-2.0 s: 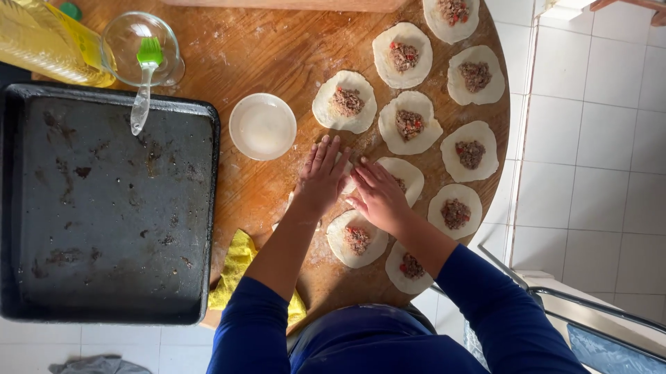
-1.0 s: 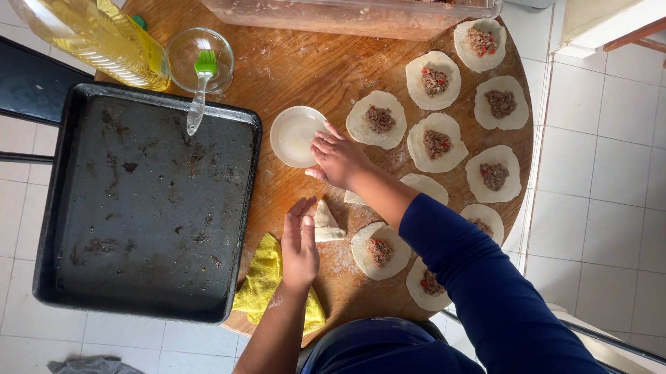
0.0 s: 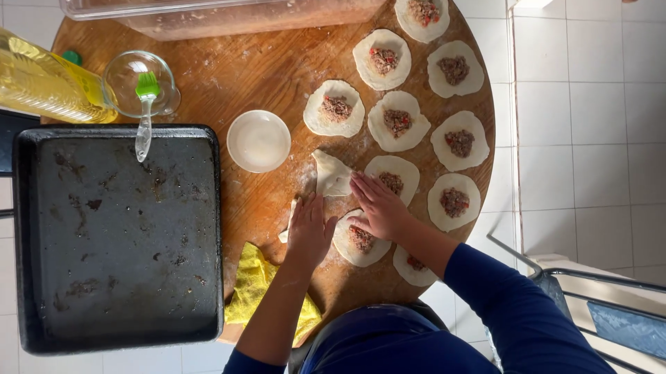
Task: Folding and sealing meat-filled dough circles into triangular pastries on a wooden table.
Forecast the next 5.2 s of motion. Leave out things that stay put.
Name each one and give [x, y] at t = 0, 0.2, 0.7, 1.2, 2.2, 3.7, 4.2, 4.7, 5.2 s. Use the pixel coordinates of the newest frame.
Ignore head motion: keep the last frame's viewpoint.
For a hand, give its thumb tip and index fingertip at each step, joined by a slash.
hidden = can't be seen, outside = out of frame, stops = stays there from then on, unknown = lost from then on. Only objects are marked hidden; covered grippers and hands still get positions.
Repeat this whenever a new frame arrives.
meat-filled dough pastry: [332, 176] [332, 176] [332, 176] [332, 176] [332, 170] [340, 171] [335, 166] [331, 160] [331, 160]
left hand: [334, 217]/[319, 196] [331, 214]/[316, 192] [285, 223]/[269, 211] [318, 214]/[306, 200] [337, 190]/[319, 183] [354, 163]/[336, 142] [264, 268]/[237, 244] [321, 271]/[306, 243] [366, 270]/[344, 233]
right hand: [349, 222]/[352, 180] [341, 236]/[340, 194] [266, 182]/[268, 149] [348, 219]/[342, 194] [340, 185]/[340, 176] [370, 179]/[358, 167] [260, 183]/[260, 142] [351, 235]/[339, 206] [361, 247]/[360, 207]

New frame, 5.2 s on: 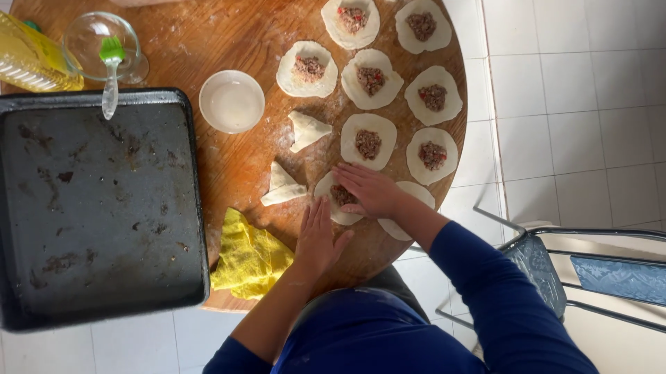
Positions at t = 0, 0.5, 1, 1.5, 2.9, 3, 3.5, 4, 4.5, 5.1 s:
meat-filled dough pastry: [341, 196] [341, 196] [346, 193] [345, 194] [346, 200] [348, 202] [357, 202] [341, 202] stops
left hand: [350, 234]/[324, 200] [343, 209]/[334, 187] [362, 215]/[338, 189] [320, 186]/[312, 181] [348, 196]/[343, 170] [347, 196]/[341, 171] [362, 205]/[361, 176] [343, 231]/[330, 207] [260, 244]/[237, 228] [304, 225]/[292, 203]
right hand: [343, 212]/[337, 172] [362, 225]/[354, 186] [362, 222]/[352, 184] [355, 181]/[359, 171] [352, 206]/[349, 194] [361, 214]/[356, 196] [366, 221]/[365, 197] [366, 215]/[362, 198] [228, 147]/[229, 115] [326, 224]/[317, 200]

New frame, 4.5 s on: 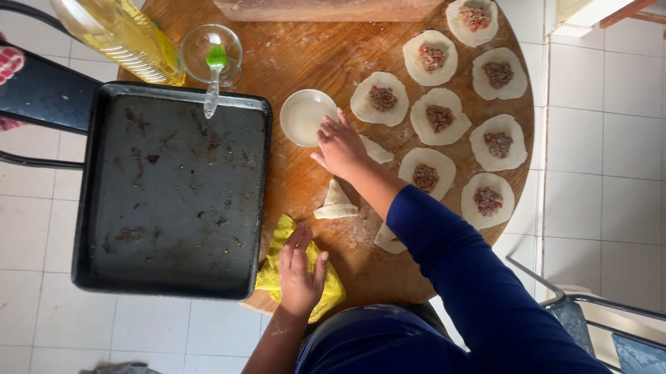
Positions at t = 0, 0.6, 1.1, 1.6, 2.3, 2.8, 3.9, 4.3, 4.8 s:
meat-filled dough pastry: [390, 238] [390, 238] [390, 238] [390, 238] [402, 227] stops
left hand: [325, 252]/[309, 233] [365, 244]/[359, 221] [379, 257]/[376, 234] [381, 256]/[383, 241] [392, 253]/[399, 244] [396, 252]/[399, 248] [400, 253]/[399, 239] [388, 238]/[383, 234] [404, 237]/[409, 216]
right hand: [309, 155]/[318, 127] [383, 247]/[381, 222] [397, 270]/[415, 236] [393, 278]/[402, 248] [410, 261]/[405, 248] [411, 258]/[407, 248] [413, 251]/[414, 245] [406, 233]/[410, 228] [416, 244]/[419, 231]

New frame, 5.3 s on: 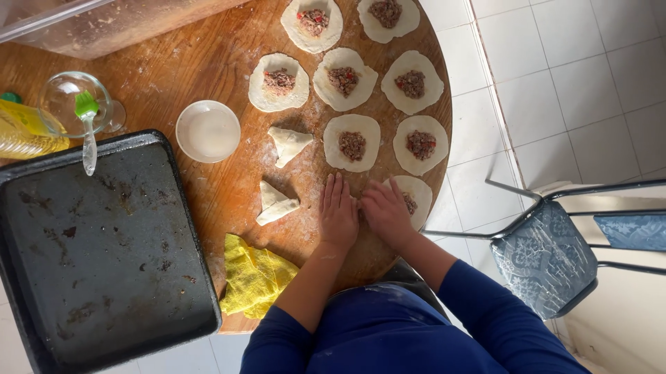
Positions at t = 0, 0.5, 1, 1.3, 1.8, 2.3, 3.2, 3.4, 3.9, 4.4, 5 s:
meat-filled dough pastry: [349, 203] [344, 196] [331, 204] stops
meat-filled dough pastry: [407, 203] [407, 203] [407, 203] [407, 203] [407, 203] [407, 203] [398, 202] [395, 201] [395, 201] [394, 199] [391, 192]
left hand: [354, 202]/[346, 182] [352, 200]/[333, 178] [236, 263]/[230, 236] [232, 259]/[226, 233] [310, 222]/[305, 193] [396, 229]/[378, 196] [412, 226]/[391, 190] [379, 205]/[365, 183] [397, 228]/[384, 198] [374, 186]/[364, 175] [374, 187]/[367, 186]
right hand: [364, 206]/[365, 199] [368, 215]/[359, 199] [227, 178]/[219, 135] [227, 174]/[221, 133] [351, 224]/[350, 191] [400, 220]/[404, 175] [399, 231]/[401, 197] [399, 244]/[400, 206] [396, 220]/[397, 181] [416, 181]/[421, 175] [408, 187]/[408, 183]

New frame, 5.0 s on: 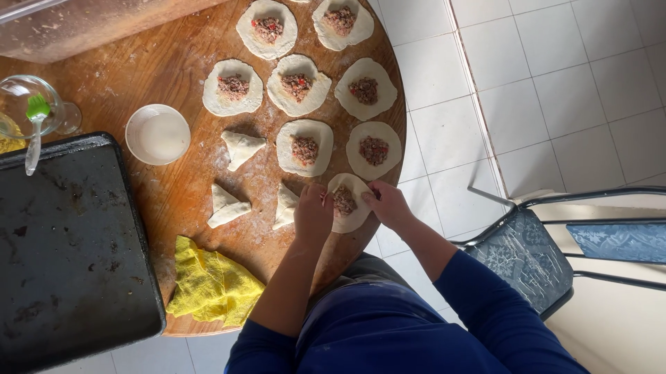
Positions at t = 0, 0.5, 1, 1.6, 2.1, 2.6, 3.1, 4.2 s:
meat-filled dough pastry: [347, 202] [350, 209] [344, 212] [349, 218] [338, 215] stops
left hand: [329, 196]/[322, 195] [339, 209]/[344, 199] [346, 213]/[345, 183] [354, 211]/[348, 186] [338, 236]/[318, 206] [214, 255]/[203, 239] [153, 262]/[144, 244] [304, 258]/[300, 234]
right hand: [364, 197]/[367, 192] [360, 194]/[364, 191] [346, 210]/[347, 205] [356, 242]/[359, 215] [363, 239]/[363, 218] [223, 195]/[207, 165] [182, 179]/[179, 146] [335, 279]/[337, 243]

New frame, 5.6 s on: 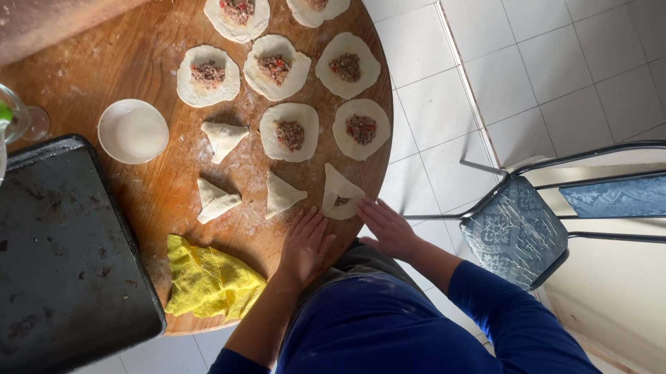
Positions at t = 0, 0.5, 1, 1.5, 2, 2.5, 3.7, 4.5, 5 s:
left hand: [332, 237]/[325, 220] [333, 226]/[330, 216] [342, 226]/[339, 215] [328, 210]/[324, 204] [337, 201]/[333, 180] [349, 184]/[339, 164] [315, 148]/[277, 135] [220, 205]/[195, 189] [262, 182]/[252, 172]
right hand: [360, 245]/[357, 213] [355, 222]/[347, 215] [350, 219]/[351, 214] [346, 200]/[348, 193] [348, 190]/[357, 186] [356, 218]/[358, 191] [325, 150]/[309, 125] [181, 170]/[165, 133] [308, 151]/[283, 132]

